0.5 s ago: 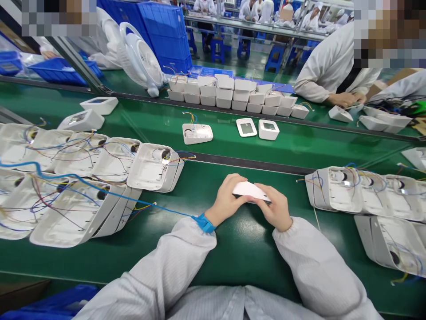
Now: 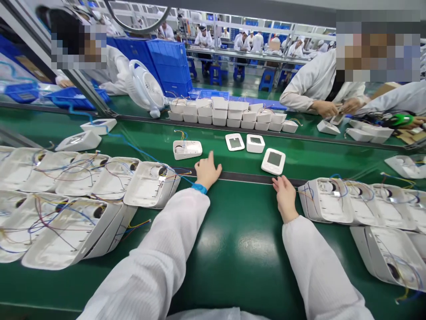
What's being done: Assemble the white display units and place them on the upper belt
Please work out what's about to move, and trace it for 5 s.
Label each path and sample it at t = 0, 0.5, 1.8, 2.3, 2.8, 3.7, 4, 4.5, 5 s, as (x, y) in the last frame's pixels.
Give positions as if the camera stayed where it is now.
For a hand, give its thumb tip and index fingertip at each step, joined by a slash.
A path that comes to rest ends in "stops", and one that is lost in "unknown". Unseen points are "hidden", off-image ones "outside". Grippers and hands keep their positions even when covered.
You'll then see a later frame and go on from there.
white base shell with wires: (187, 149) (201, 147) (260, 257) (261, 259) (255, 241) stops
white display panel with circuit board: (235, 142) (235, 142) (216, 135) (221, 194) (224, 204) (241, 209) (244, 209) (245, 214) (248, 216)
left hand: (218, 165)/(211, 153) (207, 158)/(206, 160) (222, 141)/(212, 135) (210, 191)/(231, 188) (216, 198)/(236, 196) (243, 224)/(248, 208) (242, 225)/(246, 208) (244, 226)/(249, 210) (248, 233)/(252, 223)
right hand: (278, 177)/(274, 176) (264, 182)/(262, 180) (254, 189)/(251, 193) (271, 242)/(267, 244) (267, 240)/(267, 231) (257, 214)/(248, 216) (254, 214)/(256, 216) (258, 214)/(255, 218) (253, 221)/(253, 226)

